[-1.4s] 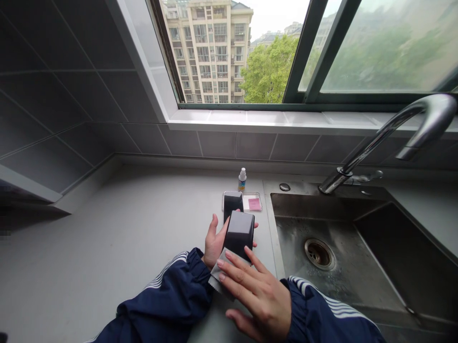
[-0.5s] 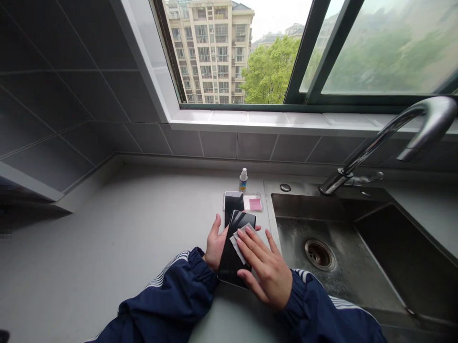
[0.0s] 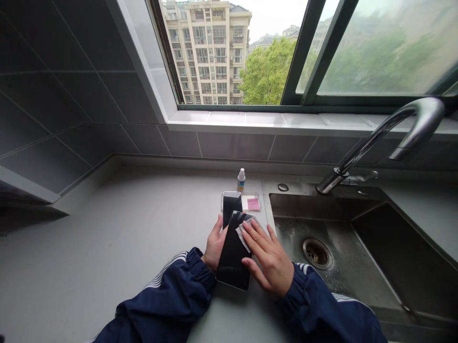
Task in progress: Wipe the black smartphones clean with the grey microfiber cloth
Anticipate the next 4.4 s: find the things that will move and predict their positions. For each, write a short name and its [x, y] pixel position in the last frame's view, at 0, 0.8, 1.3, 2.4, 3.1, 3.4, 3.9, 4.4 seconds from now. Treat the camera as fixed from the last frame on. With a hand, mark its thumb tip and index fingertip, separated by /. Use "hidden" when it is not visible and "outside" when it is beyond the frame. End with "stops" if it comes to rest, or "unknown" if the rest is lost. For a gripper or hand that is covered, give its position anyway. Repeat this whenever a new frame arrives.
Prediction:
grey microfiber cloth: [248, 236] [243, 244] [238, 256] [243, 261] [245, 265] [250, 240] [252, 236] [256, 230]
left hand: [224, 215]/[249, 215] [224, 215]/[252, 218] [224, 216]/[252, 221] [227, 216]/[252, 220] [227, 216]/[255, 227] [225, 215]/[254, 223] [225, 217]/[255, 223] [236, 227]/[256, 232]
right hand: [244, 262]/[239, 234] [240, 271]/[234, 243] [233, 287]/[225, 255] [245, 289]/[235, 268] [249, 295]/[236, 276] [250, 265]/[242, 241] [251, 258]/[244, 232] [251, 250]/[250, 223]

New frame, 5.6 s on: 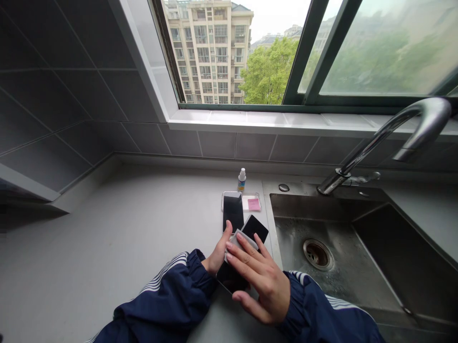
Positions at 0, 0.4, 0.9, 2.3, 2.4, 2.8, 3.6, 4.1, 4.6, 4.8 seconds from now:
grey microfiber cloth: [241, 250] [231, 265] [258, 229] [253, 235] [243, 244] [241, 256] [242, 266] [247, 248] [255, 234] [252, 237]
left hand: [232, 222]/[262, 243] [232, 220]/[263, 243] [238, 225]/[268, 253] [231, 221]/[261, 228] [229, 218]/[259, 227] [226, 218]/[257, 226] [227, 217]/[254, 223] [229, 218]/[256, 225] [231, 221]/[260, 227] [230, 220]/[260, 228]
right hand: [237, 294]/[229, 257] [234, 318]/[220, 276] [255, 249]/[251, 224] [247, 260]/[245, 231] [239, 277]/[235, 243] [237, 287]/[229, 254] [241, 296]/[229, 267] [243, 277]/[236, 247] [252, 252]/[249, 226] [245, 263]/[243, 233]

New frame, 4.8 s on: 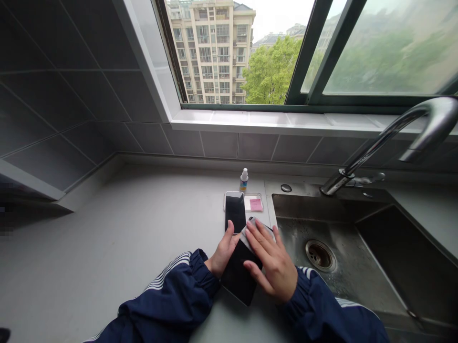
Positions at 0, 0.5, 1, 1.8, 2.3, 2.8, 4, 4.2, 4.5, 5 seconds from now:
black smartphone: [245, 261] [240, 247] [240, 244] [240, 249] [241, 249] [241, 251] [243, 251] stops
grey microfiber cloth: [255, 237] [253, 258] [237, 269] [243, 260] [238, 268] [248, 244] [242, 259] [247, 249] [255, 234] [251, 245]
left hand: [232, 220]/[263, 228] [226, 216]/[257, 223] [222, 216]/[257, 229] [223, 216]/[257, 227] [225, 218]/[259, 229] [237, 226]/[260, 233] [240, 224]/[265, 242] [240, 224]/[262, 236] [240, 225]/[262, 232] [236, 221]/[261, 225]
right hand: [248, 263]/[245, 233] [253, 274]/[242, 266] [229, 327]/[221, 285] [233, 302]/[227, 264] [233, 316]/[225, 272] [243, 274]/[238, 242] [239, 294]/[229, 262] [244, 272]/[236, 246] [252, 254]/[249, 228] [248, 266]/[239, 244]

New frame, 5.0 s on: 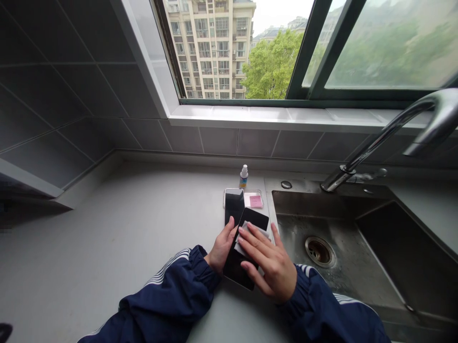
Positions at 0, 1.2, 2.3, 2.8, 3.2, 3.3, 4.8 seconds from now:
black smartphone: [245, 249] [248, 255] [245, 249] [247, 259] [246, 254] stops
grey microfiber cloth: [250, 241] [262, 227] [256, 231] [257, 227] [260, 227] stops
right hand: [247, 262]/[239, 240] [259, 242]/[257, 217] [253, 252]/[246, 228] [250, 252]/[252, 221] [255, 246]/[254, 219] [259, 243]/[256, 219] [250, 251]/[253, 220]

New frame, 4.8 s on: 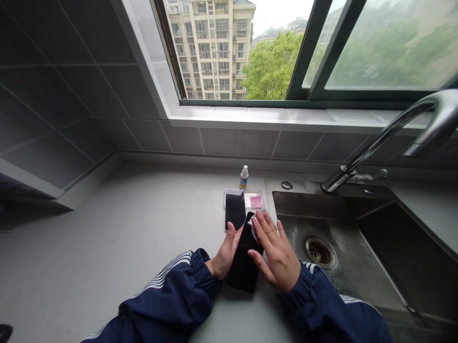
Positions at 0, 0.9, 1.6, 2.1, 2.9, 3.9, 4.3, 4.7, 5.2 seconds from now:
black smartphone: [248, 253] [243, 246] [240, 243] [239, 241] [246, 247] [248, 253] [248, 260] [248, 254] [245, 249]
grey microfiber cloth: [262, 226] [259, 235] [255, 248] [247, 260] [249, 257] [250, 260] [270, 236] [250, 258] [263, 264]
left hand: [231, 221]/[259, 219] [235, 218]/[256, 220] [229, 214]/[255, 217] [224, 214]/[254, 222] [228, 218]/[254, 219] [233, 220]/[263, 225] [239, 224]/[266, 230] [235, 221]/[264, 228] [229, 216]/[258, 220]
right hand: [251, 252]/[253, 222] [260, 249]/[250, 229] [255, 264]/[243, 250] [251, 290]/[239, 272] [246, 304]/[237, 266] [252, 294]/[240, 271] [264, 262]/[259, 236] [253, 296]/[241, 268] [267, 279]/[255, 274]

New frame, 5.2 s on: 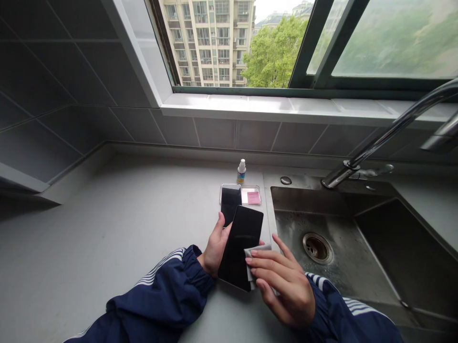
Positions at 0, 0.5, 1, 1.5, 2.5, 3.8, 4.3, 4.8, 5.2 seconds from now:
black smartphone: [240, 248] [244, 257] [242, 247] [243, 253] [247, 261] [244, 257] [237, 243] [240, 247] [242, 256]
grey microfiber cloth: [259, 264] [261, 232] [234, 279] [249, 250] [258, 242] [261, 241] [255, 256] [260, 242] [269, 227]
left hand: [224, 213]/[254, 217] [234, 219]/[260, 221] [224, 216]/[254, 221] [227, 216]/[255, 218] [236, 225]/[266, 229] [241, 223]/[258, 223] [230, 215]/[257, 226] [233, 217]/[254, 219] [238, 224]/[262, 234]
right hand: [262, 280]/[250, 275] [256, 264]/[253, 233] outside/[223, 302] [249, 299]/[239, 254] [255, 268]/[250, 238] [262, 262]/[251, 239] [262, 273]/[246, 264] [265, 263]/[251, 240] [273, 256]/[263, 224]

